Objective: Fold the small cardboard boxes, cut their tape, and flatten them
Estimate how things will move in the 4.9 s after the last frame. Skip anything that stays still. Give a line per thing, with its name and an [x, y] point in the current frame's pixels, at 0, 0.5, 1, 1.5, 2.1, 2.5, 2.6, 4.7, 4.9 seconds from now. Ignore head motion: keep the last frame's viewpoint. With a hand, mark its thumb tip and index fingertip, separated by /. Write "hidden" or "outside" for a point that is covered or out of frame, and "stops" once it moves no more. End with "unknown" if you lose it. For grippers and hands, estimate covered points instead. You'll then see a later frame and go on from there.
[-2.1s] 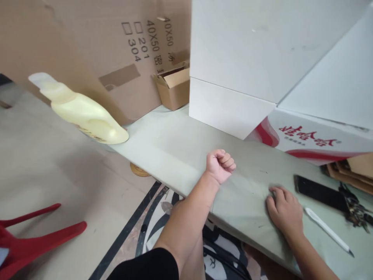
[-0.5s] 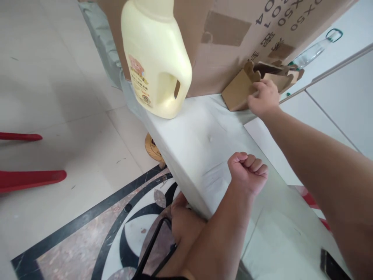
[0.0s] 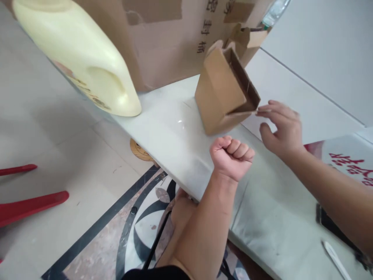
small brown cardboard box: [224, 90] [332, 220] [360, 238] [366, 243] outside outside outside [355, 237] [366, 243]
left hand: [232, 138]/[223, 152] [286, 150]/[253, 167] [369, 204]/[333, 168] outside/[342, 199] outside/[355, 246] outside/[342, 239] outside/[346, 240] outside/[326, 221] outside/[335, 206]
right hand: [263, 125]/[254, 118] outside outside outside outside outside outside outside outside

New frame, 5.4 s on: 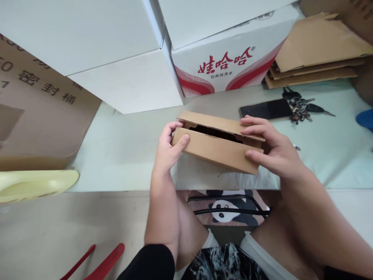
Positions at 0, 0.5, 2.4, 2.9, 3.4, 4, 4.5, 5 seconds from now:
small brown cardboard box: [219, 142] [217, 143] [218, 145] [231, 155] [229, 155] [235, 156] [232, 141] [232, 143]
left hand: [189, 136]/[182, 127] [188, 135]/[184, 124] [174, 127]/[186, 131] unknown
right hand: [241, 152]/[240, 136] [238, 160]/[233, 143] [271, 168]/[248, 119] [265, 126]/[258, 122] [255, 131]/[248, 131] [254, 131]/[248, 133] [270, 124]/[264, 120] [268, 141]/[265, 135]

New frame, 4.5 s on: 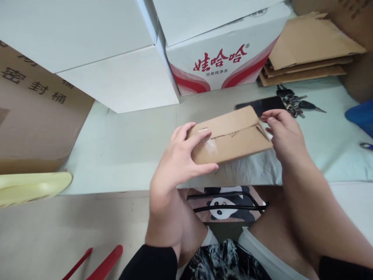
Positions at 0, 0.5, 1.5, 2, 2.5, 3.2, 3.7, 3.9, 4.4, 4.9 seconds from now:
white utility knife: hidden hidden [297, 115] [273, 128] [266, 129] [251, 136] [249, 138] [247, 138] [249, 135] [256, 133]
right hand: [264, 121]/[258, 117] [263, 138]/[259, 132] [291, 115]/[295, 106] [271, 127]/[277, 120] [276, 124]/[271, 123] [254, 137]/[250, 132] [250, 137]/[250, 137] [249, 134]/[251, 134] [251, 129]/[253, 131] [253, 126]/[260, 127]

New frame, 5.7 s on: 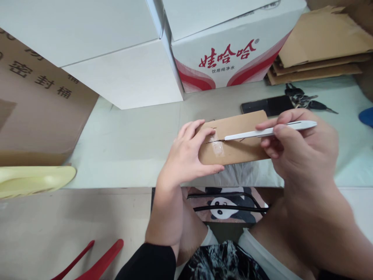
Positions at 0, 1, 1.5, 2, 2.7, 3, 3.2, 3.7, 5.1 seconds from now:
white utility knife: [269, 131] [296, 130] hidden hidden hidden hidden hidden hidden hidden
left hand: [226, 171]/[215, 135] [207, 144]/[204, 129] [205, 145]/[203, 134] [202, 142]/[200, 136] [200, 141]/[195, 142] [198, 135]/[193, 139] [190, 138]/[187, 140] [170, 141]/[200, 139] [172, 139]/[193, 148]
right hand: [268, 124]/[277, 126] [281, 123]/[290, 109] unknown

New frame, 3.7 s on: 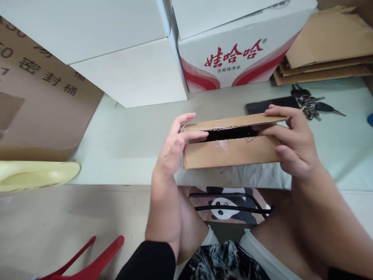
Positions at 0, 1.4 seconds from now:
left hand: [177, 139]/[206, 138] [178, 137]/[197, 147]
right hand: [272, 149]/[256, 138] [312, 145]/[255, 147]

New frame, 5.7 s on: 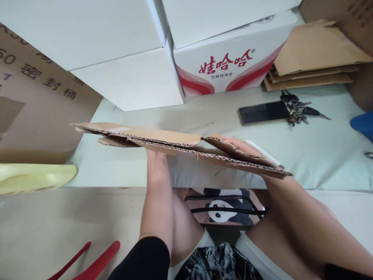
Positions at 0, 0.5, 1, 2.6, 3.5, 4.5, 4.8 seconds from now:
small brown cardboard box: [184, 145] [159, 139] [226, 58] [313, 60] stops
right hand: [230, 151]/[217, 148] [240, 168]/[219, 140] [306, 121]/[286, 110] [347, 90]/[323, 89] [251, 124]/[246, 124] [213, 146]/[210, 144] [166, 138]/[166, 138]

